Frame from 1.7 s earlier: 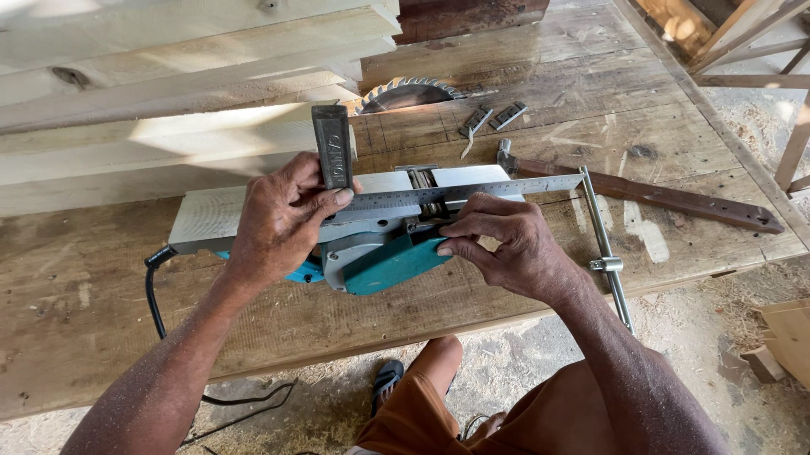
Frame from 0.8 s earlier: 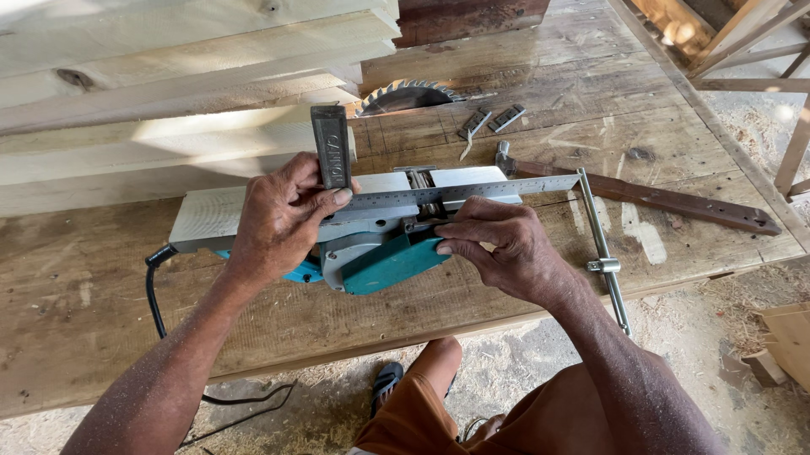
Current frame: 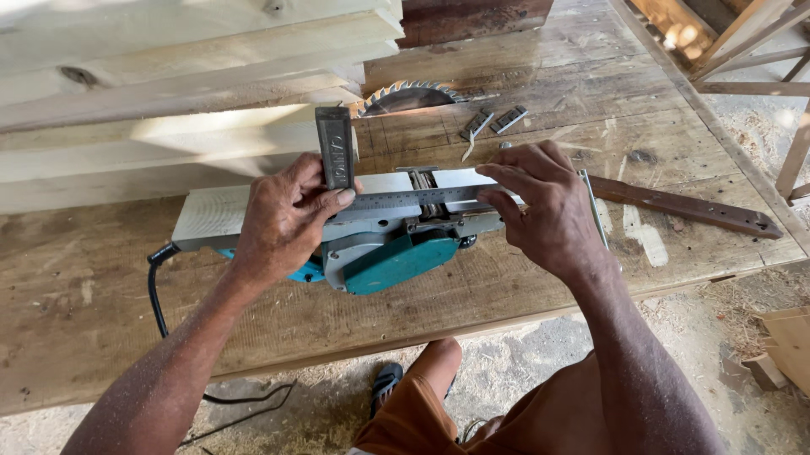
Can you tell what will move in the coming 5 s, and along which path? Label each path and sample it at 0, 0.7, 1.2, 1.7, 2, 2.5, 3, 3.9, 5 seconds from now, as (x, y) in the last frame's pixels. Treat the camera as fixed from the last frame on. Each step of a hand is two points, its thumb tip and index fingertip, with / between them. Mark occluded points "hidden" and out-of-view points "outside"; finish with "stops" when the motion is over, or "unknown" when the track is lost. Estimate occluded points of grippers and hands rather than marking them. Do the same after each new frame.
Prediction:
right hand: (485, 195)/(484, 179) (481, 197)/(477, 186) (483, 196)/(478, 185) (489, 199)/(479, 186) (488, 203)/(472, 184) (490, 205)/(472, 186) (489, 209)/(478, 177) (441, 264)/(435, 239) (437, 261)/(428, 236)

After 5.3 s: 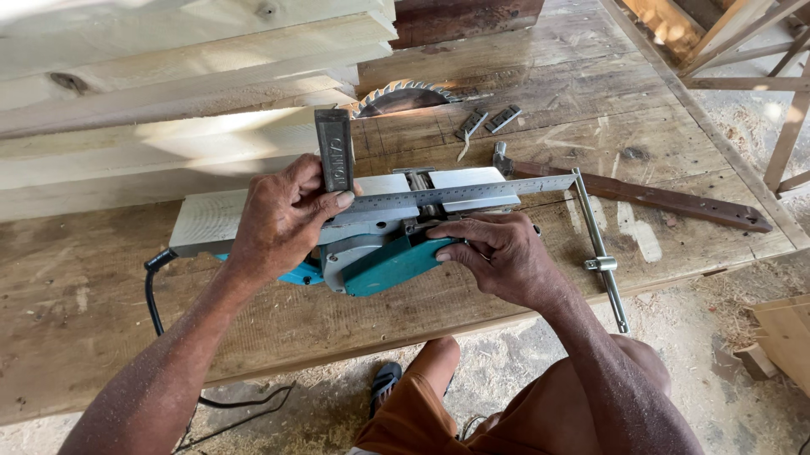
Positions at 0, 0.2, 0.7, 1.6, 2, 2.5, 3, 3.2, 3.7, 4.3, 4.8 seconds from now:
metal try square: (408, 198) (402, 186) (398, 166) (399, 168) stops
left hand: (344, 200)/(345, 186) (336, 178)/(338, 169) (338, 160)/(339, 147) (341, 163)/(342, 150) (342, 163)/(343, 151) stops
right hand: (439, 257)/(429, 233) (439, 256)/(432, 232) (442, 253)/(433, 229) (441, 254)/(429, 231) (443, 255)/(429, 232) (443, 256)/(431, 232) (473, 166)/(470, 146) (470, 167)/(464, 156) stops

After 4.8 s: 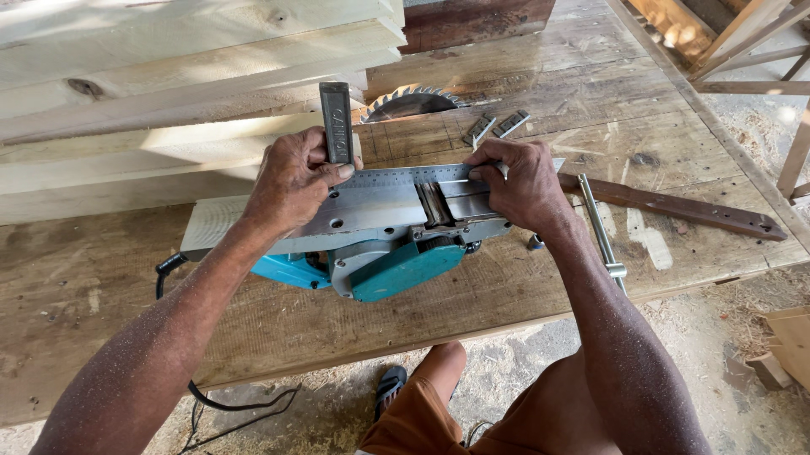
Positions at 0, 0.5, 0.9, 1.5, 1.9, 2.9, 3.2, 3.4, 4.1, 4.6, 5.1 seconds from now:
metal try square: (406, 174) (407, 176) (407, 176) (406, 176) (412, 178) (406, 177) (406, 178) (406, 178) (408, 180) (408, 194) (414, 208)
left hand: (349, 172)/(350, 156) (350, 173)/(349, 156) (349, 173)/(348, 157) (347, 173)/(347, 157) (346, 173)/(348, 156) (346, 172)/(348, 158) (345, 173)/(347, 157) (346, 171)/(348, 157) (346, 172)/(348, 157) (340, 183)/(343, 170) (351, 202)/(350, 189)
right hand: (477, 171)/(467, 165) (478, 170)/(467, 166) (477, 171)/(468, 167) (476, 172)/(467, 168) (480, 168)/(476, 151) (446, 266)/(440, 243) (445, 265)/(439, 243) (445, 263)/(435, 242) (446, 265)/(438, 246) (449, 259)/(449, 241) (446, 257)/(446, 240)

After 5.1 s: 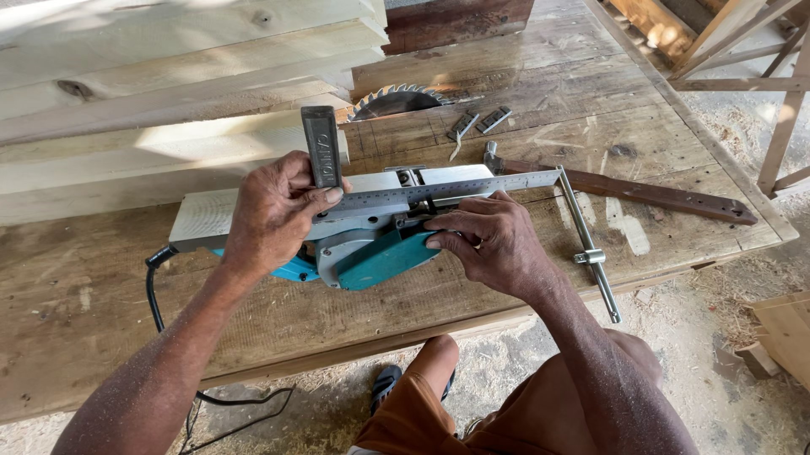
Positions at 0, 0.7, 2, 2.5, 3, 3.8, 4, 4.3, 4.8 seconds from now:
metal try square: (396, 196) (399, 195) (408, 173) (541, 133) (555, 155) (565, 163) stops
teal electric hand planer: (351, 227) (351, 228) (354, 228) (340, 225) (331, 227) stops
left hand: (337, 193)/(336, 181) (338, 193)/(338, 180) (343, 171)/(342, 166) (404, 248)/(400, 238) (400, 260)/(402, 235) stops
right hand: (429, 245)/(429, 228) (430, 245)/(420, 227) (476, 205)/(481, 159) (570, 152)/(575, 145) (585, 180)/(593, 165) (431, 213)/(426, 205) (428, 214)/(420, 205) stops

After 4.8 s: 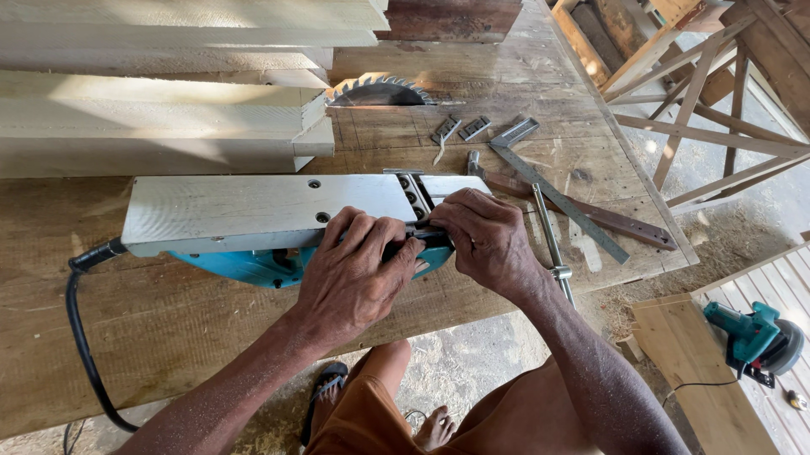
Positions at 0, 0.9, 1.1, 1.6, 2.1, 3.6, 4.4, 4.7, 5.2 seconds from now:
metal try square: (540, 183) (540, 183) (540, 183) (540, 183) (540, 183) (534, 179) (459, 193) (424, 214) (427, 213)
teal electric hand planer: (324, 225) (323, 225) (323, 226) (316, 233) (333, 234) (341, 234) (359, 243) stops
small metal socket: hidden hidden hidden hidden (500, 242) (517, 255) (517, 255) hidden hidden
left hand: (415, 272)/(416, 244) (416, 275)/(415, 248) (415, 274)/(413, 250) (410, 268)/(410, 245) (415, 263)/(410, 242) (415, 266)/(414, 246) (394, 192)/(382, 129) (364, 196)/(349, 187) (362, 196)/(348, 186)
right hand: (443, 222)/(433, 216) (449, 229)/(433, 220) (448, 229)/(432, 220) (469, 218)/(456, 214) (497, 250)/(495, 242) (538, 195)/(547, 190) (506, 206)/(508, 204) (475, 215)/(476, 209) (486, 220)/(492, 204)

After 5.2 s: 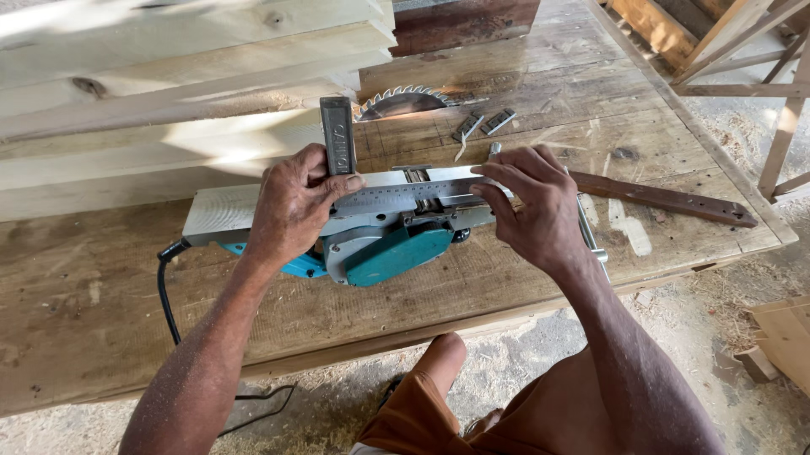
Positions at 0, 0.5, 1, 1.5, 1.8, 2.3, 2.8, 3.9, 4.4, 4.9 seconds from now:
metal try square: (413, 191) (405, 190) (404, 189) (401, 188) (401, 188) (402, 189) (401, 188) (401, 157) stops
left hand: (355, 182)/(346, 175) (353, 184)/(345, 177) (352, 183)/(344, 174) (351, 184)/(344, 174) (350, 185)/(343, 175) (352, 185)/(343, 176) (351, 186)/(346, 174) (353, 145)/(348, 138) (351, 152)/(347, 144) (351, 153)/(346, 144)
right hand: (475, 192)/(478, 176) (433, 257)/(433, 224) (433, 252)/(429, 226) (433, 249)/(432, 225) stops

